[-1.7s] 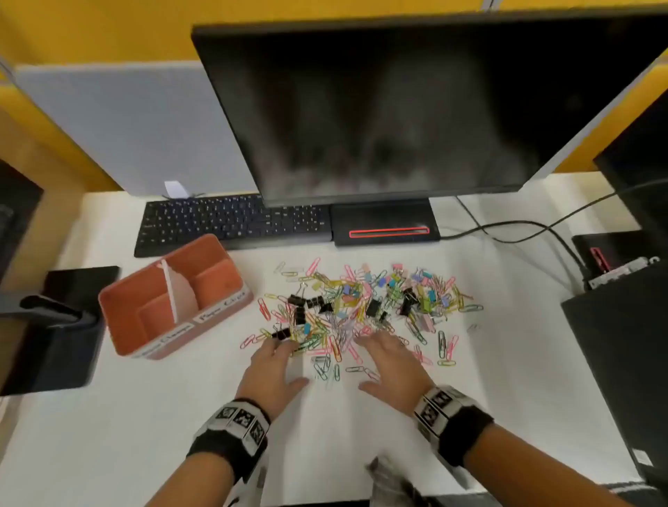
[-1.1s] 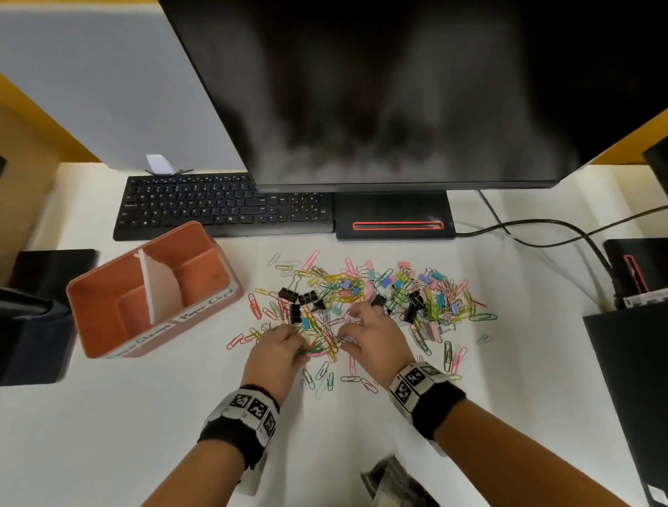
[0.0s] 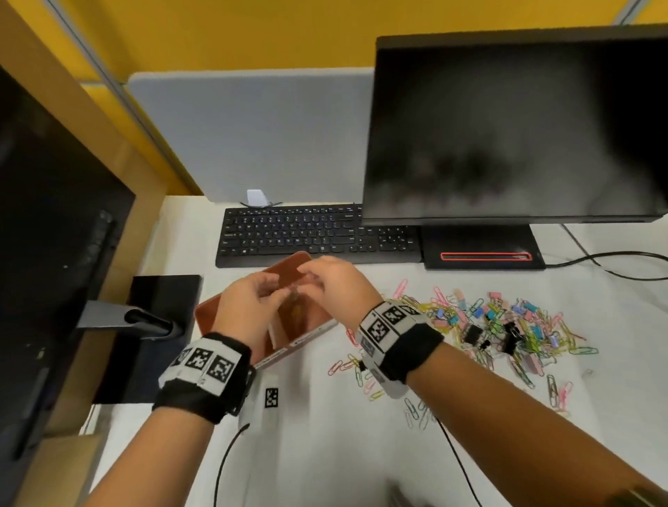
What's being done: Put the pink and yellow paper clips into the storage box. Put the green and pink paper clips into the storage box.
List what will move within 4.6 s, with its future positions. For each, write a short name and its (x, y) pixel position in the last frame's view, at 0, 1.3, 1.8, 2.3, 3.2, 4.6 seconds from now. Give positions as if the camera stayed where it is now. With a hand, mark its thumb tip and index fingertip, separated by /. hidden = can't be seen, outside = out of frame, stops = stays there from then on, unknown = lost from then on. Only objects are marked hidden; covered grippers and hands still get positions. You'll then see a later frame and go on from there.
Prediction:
left hand: (288, 288)/(281, 277) (350, 372)/(353, 368) (348, 344)/(358, 333) (350, 351)/(348, 352) (373, 328)/(372, 310) (364, 335)/(370, 331)
right hand: (299, 285)/(296, 272) (427, 358)/(415, 345) (433, 360)/(428, 356) (435, 360)/(431, 361) (394, 279)/(383, 264) (402, 299)/(394, 300)

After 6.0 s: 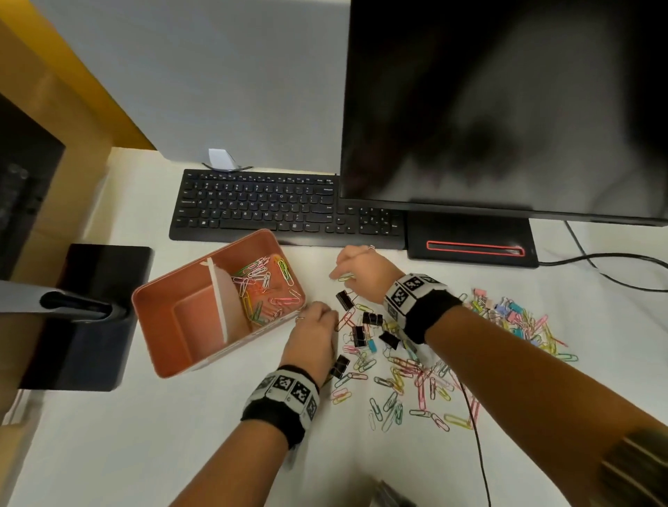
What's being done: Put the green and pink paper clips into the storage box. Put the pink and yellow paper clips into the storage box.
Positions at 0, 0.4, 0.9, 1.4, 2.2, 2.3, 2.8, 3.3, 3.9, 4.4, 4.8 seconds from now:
small bunch of pink paper clips: hidden hidden hidden hidden (336, 338) (337, 335) (334, 337) (331, 338) (308, 320) hidden hidden
black binder clip: (340, 366) (340, 366) (340, 366) (340, 366) (340, 366) (340, 366) (340, 366) (340, 366) (340, 366) (340, 366) (346, 353)
left hand: (329, 333)/(338, 315) (327, 332)/(338, 320) (344, 318)/(344, 314) (338, 323)/(350, 315) (331, 341)/(330, 336) (331, 338)/(332, 337) (334, 343)/(332, 334) (320, 338)/(325, 336) (306, 324)/(308, 325) (327, 362)/(323, 339) (340, 356)/(338, 357)
right hand: (352, 277)/(331, 277) (369, 275)/(360, 275) (382, 298)/(377, 299) (386, 302)/(376, 301) (364, 303)/(356, 302) (367, 306)/(358, 306) (353, 322)/(352, 321) (358, 324)/(347, 320) (340, 304)/(337, 302) (349, 313)/(346, 307) (380, 351)/(371, 327)

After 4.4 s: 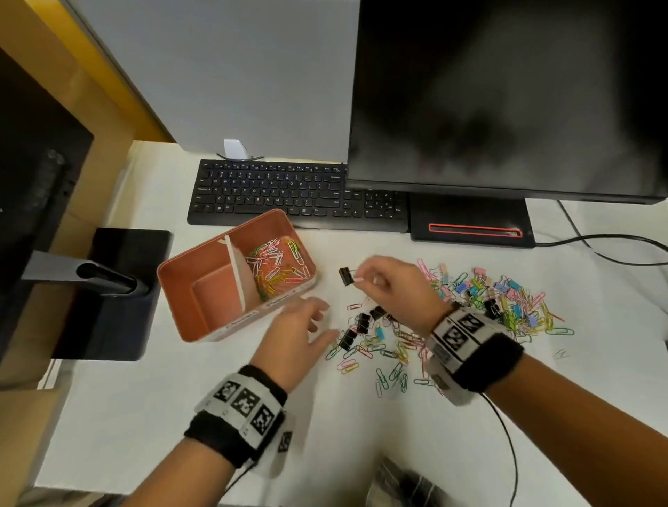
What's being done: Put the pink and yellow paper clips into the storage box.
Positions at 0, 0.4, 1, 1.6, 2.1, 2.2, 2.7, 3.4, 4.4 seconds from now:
black binder clip: (348, 339) (352, 326) (335, 288) stops
left hand: (337, 327)/(332, 307) (348, 327)/(345, 328) (343, 356)/(342, 328) (330, 338)/(332, 337) (338, 341)/(334, 329) (341, 347)/(338, 334) (340, 345)/(342, 340) (347, 345)/(344, 341) (325, 331)/(327, 320)
right hand: (356, 282)/(354, 278) (385, 322)/(377, 301) (370, 317)/(360, 304) (373, 303)/(369, 309) (361, 305)/(359, 308) (369, 305)/(362, 304) (379, 358)/(365, 335) (381, 353)/(386, 353) (377, 333)/(368, 313)

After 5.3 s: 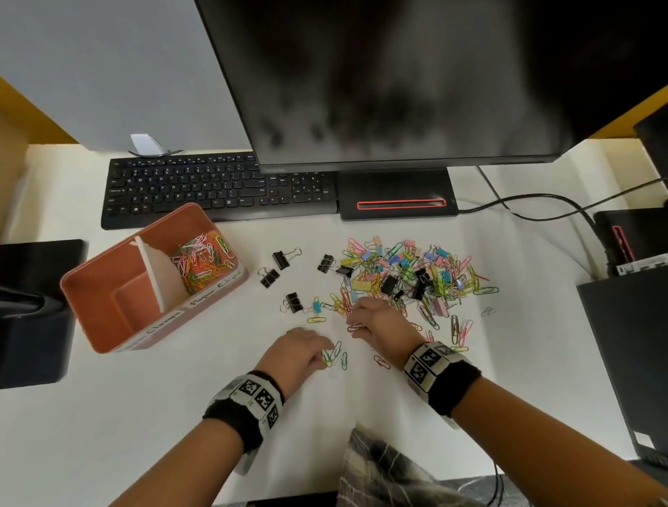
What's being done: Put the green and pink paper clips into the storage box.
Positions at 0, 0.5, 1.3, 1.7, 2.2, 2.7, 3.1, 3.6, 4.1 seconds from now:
bunch of green paper clips: (334, 355) (326, 347) (329, 335) (319, 334) (179, 250) hidden hidden hidden hidden
bunch of pink paper clips: (354, 328) (359, 325) (349, 323) (347, 316) (197, 242) hidden hidden hidden hidden
left hand: (326, 362)/(332, 347) (319, 351)/(320, 345) (321, 336)/(322, 338) (316, 338)/(323, 336) (186, 258)/(177, 248) (295, 326)/(288, 314) (302, 332)/(306, 319) (308, 316)/(308, 309) (308, 311)/(308, 303)
right hand: (354, 331)/(350, 325) (357, 333)/(353, 320) (356, 321)/(354, 322) (346, 315)/(346, 318) (189, 253)/(194, 234) (334, 321)/(339, 291) (337, 310)/(333, 306) (347, 313)/(346, 315) (349, 301)/(349, 304)

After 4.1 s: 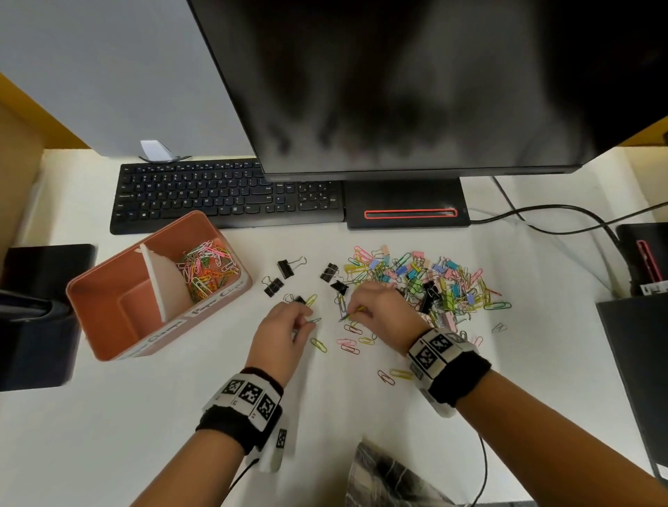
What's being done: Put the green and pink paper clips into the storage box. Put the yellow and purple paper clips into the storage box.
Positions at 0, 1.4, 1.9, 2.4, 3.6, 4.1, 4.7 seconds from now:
bunch of yellow and green paper clips: (314, 321) (321, 344) (321, 343) (309, 338) hidden hidden hidden
left hand: (311, 323)/(311, 314) (316, 342)/(317, 342) (309, 344)/(316, 340) (301, 339)/(306, 339) (326, 364)/(341, 356) (318, 366)/(330, 355) (351, 345)/(356, 332)
right hand: (353, 314)/(353, 317) (352, 338)/(349, 333) (349, 346)/(342, 336) (341, 338)/(343, 336) (367, 366)/(365, 345) (376, 346)/(368, 343) (365, 323)/(363, 305)

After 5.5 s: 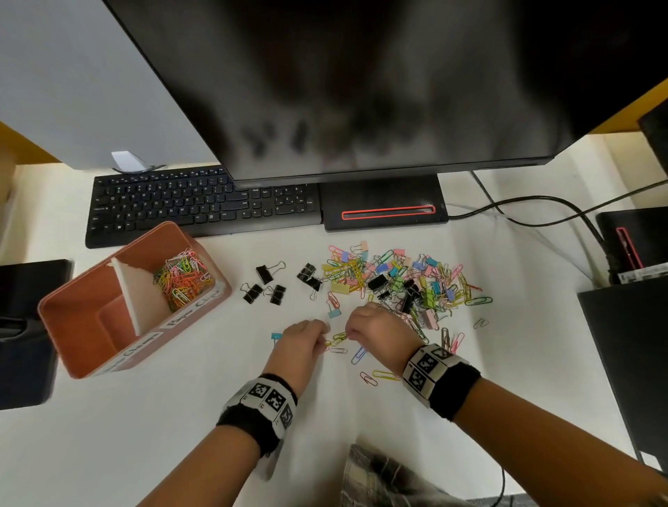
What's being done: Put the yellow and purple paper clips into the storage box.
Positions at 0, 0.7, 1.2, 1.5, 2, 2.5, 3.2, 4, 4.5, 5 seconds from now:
bunch of yellow and purple paper clips: (360, 355) (360, 355) (360, 355) (360, 355) (360, 355) (360, 355) (360, 355) (360, 335) (352, 335) (304, 315)
left hand: (322, 341)/(328, 330) (334, 354)/(338, 329) (325, 341)/(330, 345) (327, 335)/(333, 331) (294, 318)/(301, 321) (160, 285)/(157, 265) (310, 328)/(317, 330) (341, 346)/(340, 351) (327, 335)/(341, 331) (269, 319)/(272, 315)
right hand: (359, 336)/(354, 338) (355, 328)/(354, 327) (368, 343)/(361, 345) (355, 331)/(352, 334) (327, 303)/(326, 303) (182, 284)/(185, 264) (338, 292)/(329, 287) (365, 345)/(356, 324) (365, 327)/(356, 326) (328, 314)/(314, 313)

